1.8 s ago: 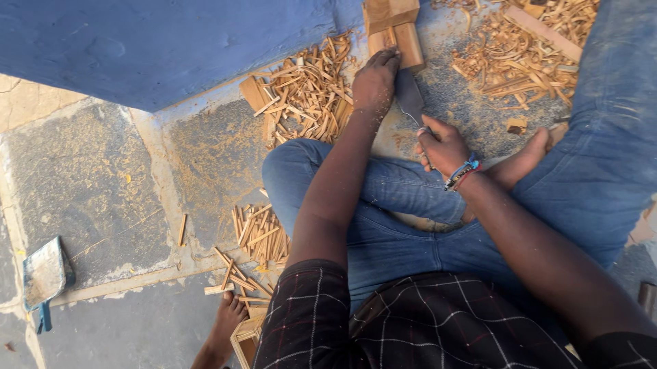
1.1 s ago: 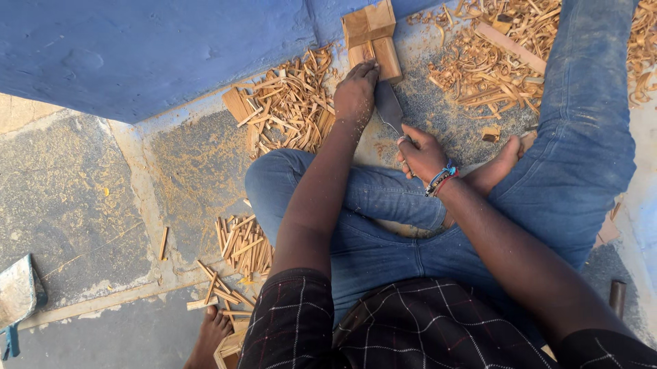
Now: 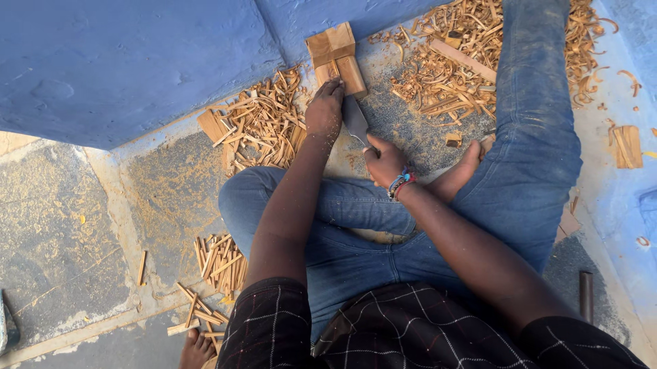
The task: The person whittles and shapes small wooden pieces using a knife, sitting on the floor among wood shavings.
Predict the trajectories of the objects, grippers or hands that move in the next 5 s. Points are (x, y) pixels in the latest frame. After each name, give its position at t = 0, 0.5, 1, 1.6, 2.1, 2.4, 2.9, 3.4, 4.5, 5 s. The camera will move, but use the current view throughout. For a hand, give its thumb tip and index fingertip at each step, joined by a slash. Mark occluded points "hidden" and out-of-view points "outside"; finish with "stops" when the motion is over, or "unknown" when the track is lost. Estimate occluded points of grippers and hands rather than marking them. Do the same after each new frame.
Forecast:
wide flat-bladed chisel knife: (359, 130) (359, 126) (368, 130) (360, 127) (353, 115) (339, 92) (342, 91) (357, 86) (369, 112) (370, 109)
left hand: (338, 97)/(343, 83) (334, 97)/(338, 77) (334, 103)/(346, 81) (338, 102)/(346, 84) (342, 101)/(344, 81) (340, 111)/(341, 87) (345, 108)/(342, 86) (323, 99)/(320, 63) (337, 96)/(336, 86) (335, 97)/(341, 84)
right hand: (366, 142)/(370, 126) (368, 148)/(369, 132) (374, 149)/(376, 135) (366, 144)/(369, 131) (354, 128)/(357, 118) (344, 115)/(342, 107) (354, 123)/(348, 121) (359, 112)/(359, 99) (367, 134)/(362, 132) (366, 131)/(362, 128)

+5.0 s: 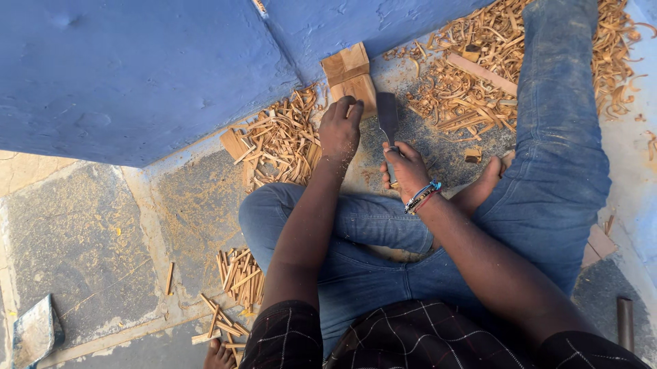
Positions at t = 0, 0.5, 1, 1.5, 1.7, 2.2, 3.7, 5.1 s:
wide flat-bladed chisel knife: (389, 127) (384, 129) (382, 135) (383, 135) (379, 147) (375, 148) (396, 98) (375, 136)
left hand: (354, 117)/(359, 104) (358, 118)/(363, 107) (356, 117)/(355, 105) (356, 119)/(354, 98) (354, 117)/(355, 99) (351, 118)/(354, 100) (344, 122)/(334, 90) (354, 121)/(352, 109)
right hand: (386, 150)/(382, 146) (382, 152)/(379, 154) (380, 159)/(385, 147) (381, 163)/(392, 138) (381, 171)/(387, 149) (379, 169)/(383, 150) (396, 122)/(391, 110) (381, 156)/(383, 135)

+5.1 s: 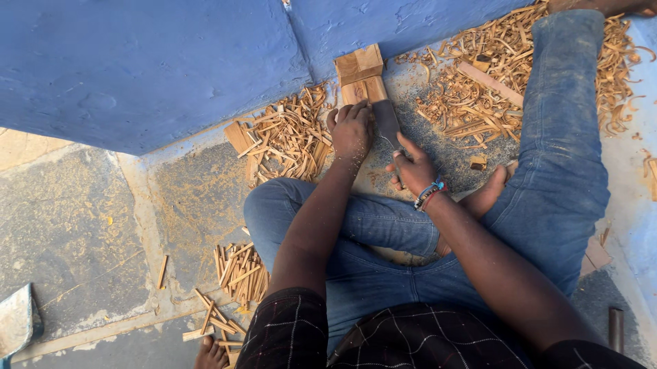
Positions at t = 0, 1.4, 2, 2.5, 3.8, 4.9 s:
left hand: (370, 118)/(368, 106) (365, 121)/(367, 99) (358, 107)/(359, 96) (360, 113)/(363, 103) (366, 116)/(365, 103) (361, 120)/(368, 96)
right hand: (395, 154)/(398, 133) (378, 142)/(378, 128) (389, 150)/(390, 133) (388, 149)/(391, 133) (393, 157)/(397, 141) (389, 168)/(394, 147)

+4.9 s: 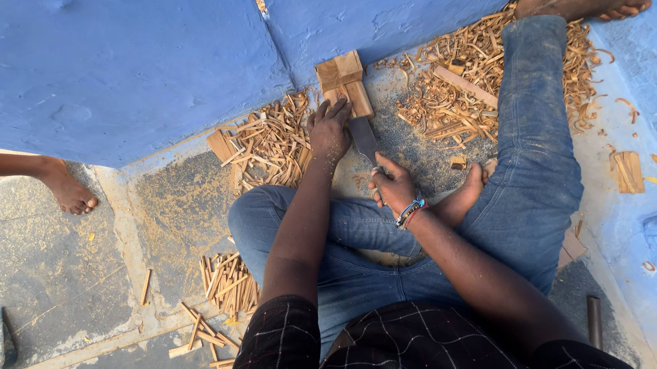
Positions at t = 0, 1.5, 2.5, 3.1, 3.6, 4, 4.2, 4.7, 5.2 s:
wide flat-bladed chisel knife: (368, 150) (362, 116) (365, 142) (358, 141) (360, 135) (347, 132) (359, 124) stops
left hand: (342, 128)/(349, 104) (349, 123)/(329, 90) (335, 121)/(341, 102) (336, 122)/(341, 105) (340, 119)/(342, 102) (318, 119)/(319, 94) (317, 115)/(322, 92) (321, 114)/(326, 95) (334, 118)/(335, 107)
right hand: (373, 175)/(376, 154) (368, 140)/(370, 120) (370, 162)/(371, 145) (365, 158)/(365, 142) (366, 149)/(366, 135) (357, 155)/(357, 138) (367, 149)/(367, 133) (369, 155)/(370, 138) (366, 149)/(369, 132)

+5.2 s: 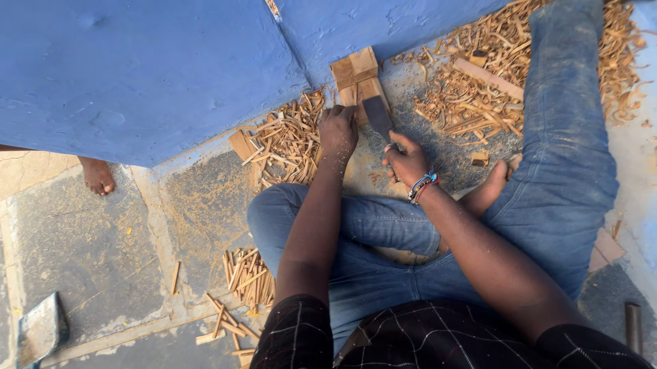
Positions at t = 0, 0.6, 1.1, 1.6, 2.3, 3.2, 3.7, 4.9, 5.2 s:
wide flat-bladed chisel knife: (383, 128) (386, 135) (377, 135) (375, 122) (391, 121) (374, 141) (368, 130) (368, 114) (432, 82)
left hand: (354, 118)/(356, 107) (362, 119)/(357, 95) (359, 126)/(359, 98) (356, 129)/(362, 99) (361, 122)/(361, 111) (359, 124)/(364, 104) (362, 132)/(361, 103) (358, 126)/(351, 93) (353, 120)/(349, 96)
right hand: (386, 149)/(390, 132) (392, 157)/(394, 139) (385, 156)/(385, 139) (377, 138)/(378, 124) (392, 143)/(395, 128) (380, 162)/(383, 145) (368, 147)/(372, 133) (372, 133)/(375, 121) (416, 111)/(426, 97)

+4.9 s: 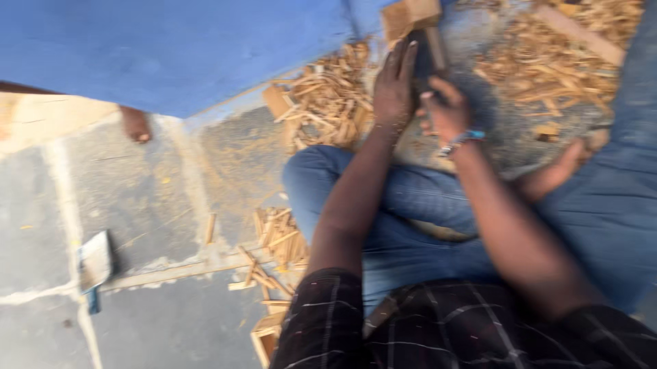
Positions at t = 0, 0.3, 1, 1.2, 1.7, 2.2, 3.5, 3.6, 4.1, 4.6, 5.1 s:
wide flat-bladed chisel knife: (424, 74) (520, 41) (434, 104) (428, 106) (419, 114) (415, 101) (430, 93) (431, 98) (424, 106) (424, 90) (419, 75)
left hand: (410, 87)/(410, 46) (406, 79)/(406, 49) (409, 88)/(409, 70) (409, 87)/(409, 66) (401, 90)/(409, 67) (407, 86)/(411, 64) (403, 84)/(407, 67) (404, 86)/(408, 65) (402, 88)/(410, 60) (406, 88)/(410, 50) (409, 100)/(402, 61)
right hand: (425, 97)/(430, 82) (489, 77)/(506, 60) (428, 131)/(443, 106) (426, 134)/(440, 104) (425, 137)/(428, 116) (415, 117)/(421, 95) (424, 117)/(439, 94) (424, 121)/(439, 98) (426, 128)/(433, 102) (423, 111)/(431, 88) (425, 88)/(427, 70)

